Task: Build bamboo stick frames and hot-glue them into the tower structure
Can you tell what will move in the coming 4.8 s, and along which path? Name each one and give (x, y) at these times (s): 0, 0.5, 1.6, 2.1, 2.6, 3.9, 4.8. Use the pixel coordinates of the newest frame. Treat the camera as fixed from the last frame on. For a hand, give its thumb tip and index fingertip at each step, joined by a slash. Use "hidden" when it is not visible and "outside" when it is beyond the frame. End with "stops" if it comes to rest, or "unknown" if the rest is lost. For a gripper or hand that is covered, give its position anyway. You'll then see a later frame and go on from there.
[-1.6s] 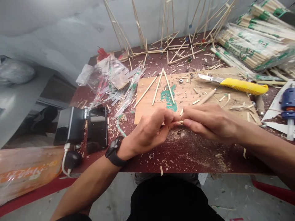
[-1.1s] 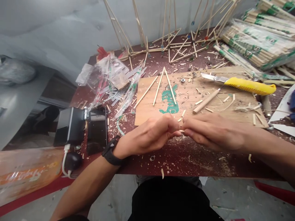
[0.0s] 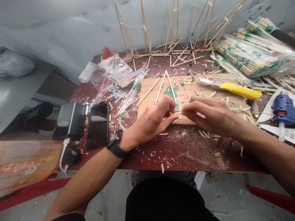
blue hot glue gun: (283, 110) (283, 110) (283, 110) (284, 92) (284, 72) (219, 103) (219, 102)
short bamboo piece: (178, 114) (179, 109) (167, 106) (169, 105) (166, 106) (170, 107) (170, 106)
left hand: (177, 116)/(174, 114) (176, 111)/(171, 107) (163, 108)/(167, 105) (164, 108)/(167, 106) (162, 107)/(164, 103) (165, 107)/(167, 105) (165, 106)/(166, 106)

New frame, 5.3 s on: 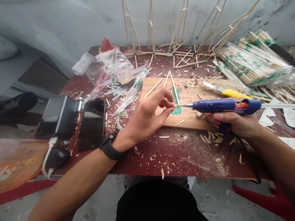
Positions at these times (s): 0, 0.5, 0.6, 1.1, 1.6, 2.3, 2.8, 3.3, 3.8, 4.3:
blue hot glue gun: (226, 107) (235, 101) (233, 103) (231, 110) (229, 111) (223, 113) (234, 113) (226, 117) (224, 117) (224, 118)
left hand: (171, 107)/(171, 106) (167, 108)/(170, 105) (167, 108)/(170, 105) (168, 109)/(171, 105) (167, 107)/(168, 102) (175, 111)/(170, 103) (172, 105)/(166, 97) (172, 108)/(172, 101) (171, 110)/(181, 99) (173, 110)/(190, 100)
right hand: (205, 115)/(211, 122) (213, 108)/(218, 118) (211, 110)/(217, 120) (206, 116)/(213, 123) (205, 117)/(212, 123) (201, 122)/(213, 127) (208, 122)/(216, 124) (203, 125)/(216, 127) stops

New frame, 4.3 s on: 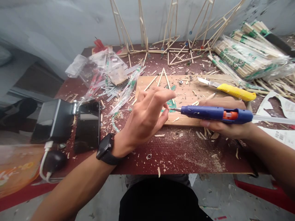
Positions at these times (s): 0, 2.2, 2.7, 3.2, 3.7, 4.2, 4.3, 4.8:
blue hot glue gun: (216, 114) hidden outside outside (294, 119) stops
short bamboo piece: (168, 110) (157, 97) (153, 92) (154, 93) (159, 96) (162, 105) (162, 104) (168, 106)
left hand: (165, 108)/(178, 97) (156, 99)/(141, 77) (153, 92)/(134, 68) (155, 94)/(136, 72) (157, 98)/(138, 74) (170, 107)/(146, 75) (172, 108)/(147, 76) (173, 109)/(152, 80)

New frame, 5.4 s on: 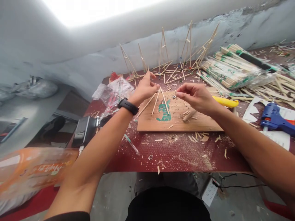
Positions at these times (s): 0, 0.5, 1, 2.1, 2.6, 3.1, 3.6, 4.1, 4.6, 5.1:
V-shaped bamboo stick frame: (160, 100) (160, 100) (161, 101) (163, 86) (172, 91) (166, 97) (168, 102) stops
short bamboo piece: (176, 93) (178, 91) (178, 90) (199, 73) (193, 78) (183, 87) (166, 104) stops
left hand: (157, 87)/(156, 80) (160, 85)/(157, 81) (161, 87)/(174, 87) (147, 78)/(154, 68) (157, 101)/(152, 90) (152, 105)/(150, 96) (156, 108)/(154, 99) (155, 109)/(155, 100) (159, 109)/(159, 102) (160, 108)/(158, 101)
right hand: (174, 95)/(176, 97) (176, 94)/(178, 95) (177, 93)/(179, 94) (197, 69)/(200, 74) (192, 79)/(193, 80) (180, 88)/(196, 82) (163, 103)/(178, 103) (165, 104)/(176, 106) stops

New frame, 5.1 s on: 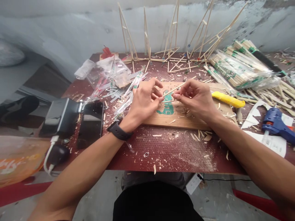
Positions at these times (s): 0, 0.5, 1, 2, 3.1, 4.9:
left hand: (163, 99)/(162, 90) (167, 98)/(164, 91) (162, 101)/(163, 92) (163, 101)/(164, 91) (163, 100)/(166, 91) (163, 101)/(168, 92)
right hand: (171, 96)/(182, 96) (169, 97)/(180, 97) (172, 97)/(180, 99) (171, 97)/(185, 101) (172, 99)/(185, 102) (166, 100)/(183, 102)

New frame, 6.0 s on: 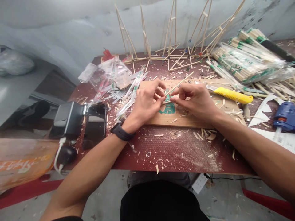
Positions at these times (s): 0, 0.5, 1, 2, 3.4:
V-shaped bamboo stick frame: (172, 93) (168, 84) (174, 93) (172, 94) (174, 99)
short bamboo piece: (170, 98) (163, 88) (172, 97) hidden (174, 105)
left hand: (163, 99)/(165, 91) (161, 93)/(153, 82) (171, 100)/(160, 81) (171, 102)/(180, 99) (168, 99)/(154, 85)
right hand: (172, 98)/(187, 101) (182, 79)/(191, 88) (181, 79)/(187, 96) (176, 86)/(186, 101) (177, 86)/(184, 101)

